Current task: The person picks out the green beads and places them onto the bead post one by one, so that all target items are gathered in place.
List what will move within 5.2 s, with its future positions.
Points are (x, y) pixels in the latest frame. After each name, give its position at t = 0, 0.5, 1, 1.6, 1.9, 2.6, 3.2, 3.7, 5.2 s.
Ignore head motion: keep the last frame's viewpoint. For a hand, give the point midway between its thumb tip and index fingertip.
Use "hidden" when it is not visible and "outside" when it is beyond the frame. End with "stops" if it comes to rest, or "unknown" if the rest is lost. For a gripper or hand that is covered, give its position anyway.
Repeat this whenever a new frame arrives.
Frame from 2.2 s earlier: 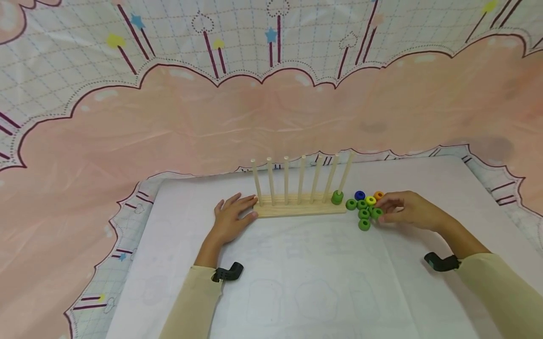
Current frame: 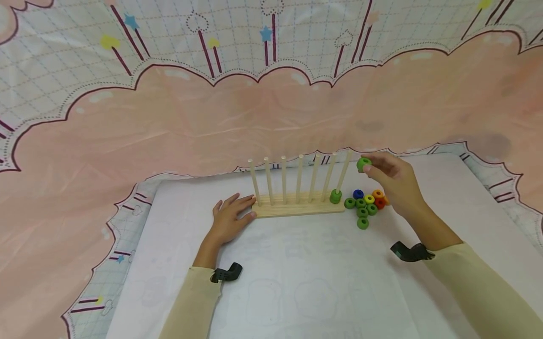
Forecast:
green wooden bead: (363, 165) (362, 157) (360, 150) (353, 149) (350, 150) (350, 151) stops
right hand: (357, 161) (355, 155) (352, 148) (345, 146) (342, 148) (342, 149) stops

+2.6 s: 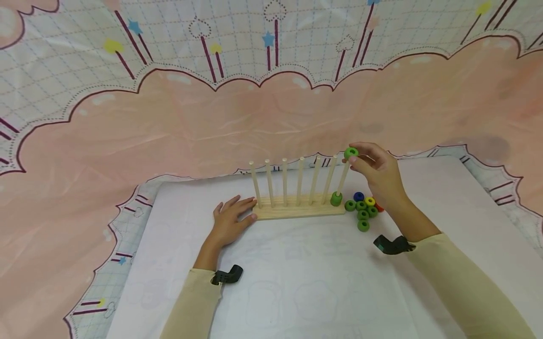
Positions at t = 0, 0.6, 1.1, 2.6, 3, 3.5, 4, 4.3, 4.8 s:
green wooden bead: (350, 153) (351, 154) (350, 156) (350, 157) (338, 194) stops
right hand: (343, 152) (343, 152) (342, 153) (343, 155) (345, 156) (352, 160) (351, 169) (352, 176) (358, 189)

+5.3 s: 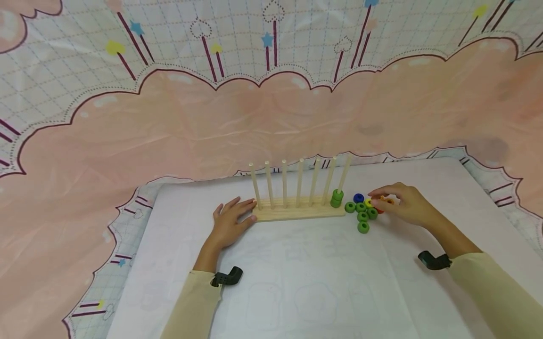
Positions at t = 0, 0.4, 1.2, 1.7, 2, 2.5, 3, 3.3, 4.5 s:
green wooden bead: (372, 214) (372, 214) (372, 214) (372, 214) (372, 213) (373, 209) (371, 206) (371, 204) (370, 185)
right hand: (365, 199) (367, 207) (367, 217) (365, 216) (365, 215) (365, 211) (364, 208) (364, 206) (361, 187)

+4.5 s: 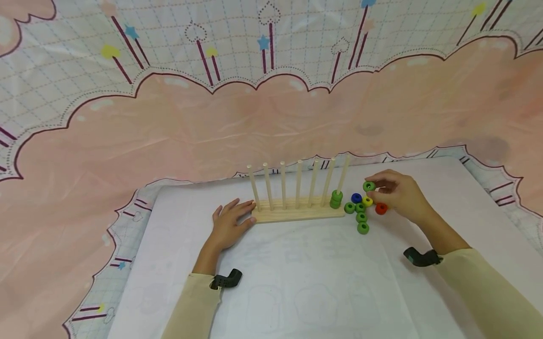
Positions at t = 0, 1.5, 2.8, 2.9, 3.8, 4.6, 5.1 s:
green wooden bead: (369, 186) (361, 160) (349, 155) (348, 157) (347, 160) (345, 168) (343, 172)
right hand: (360, 188) (353, 160) (340, 155) (340, 156) (338, 160) (337, 166) (342, 170)

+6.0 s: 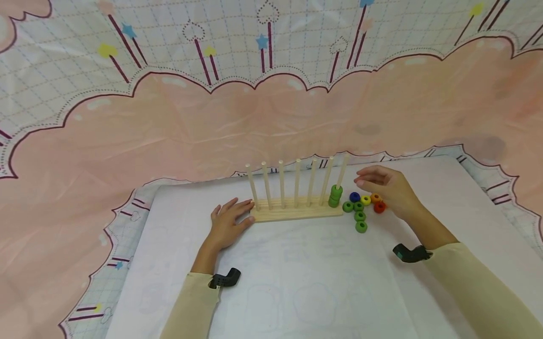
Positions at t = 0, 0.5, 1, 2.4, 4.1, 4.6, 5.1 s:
right hand: (350, 178) (356, 192) (359, 203) (355, 215) (349, 220) (350, 216) (351, 209)

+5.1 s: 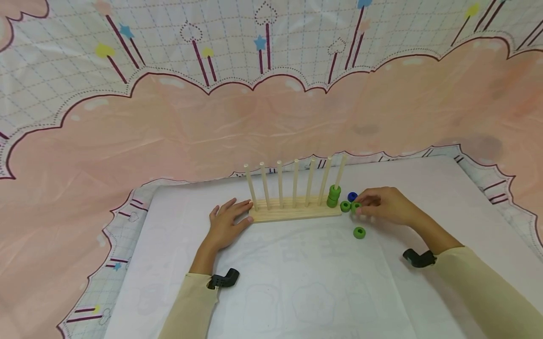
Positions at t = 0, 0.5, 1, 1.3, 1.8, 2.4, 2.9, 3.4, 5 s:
green wooden bead: (356, 208) (354, 203) (352, 195) (351, 191) (351, 186) (353, 178) (357, 167) (356, 161) (343, 159)
right hand: (349, 209) (348, 203) (345, 195) (343, 191) (343, 184) (346, 175) (352, 163) (350, 157) (338, 156)

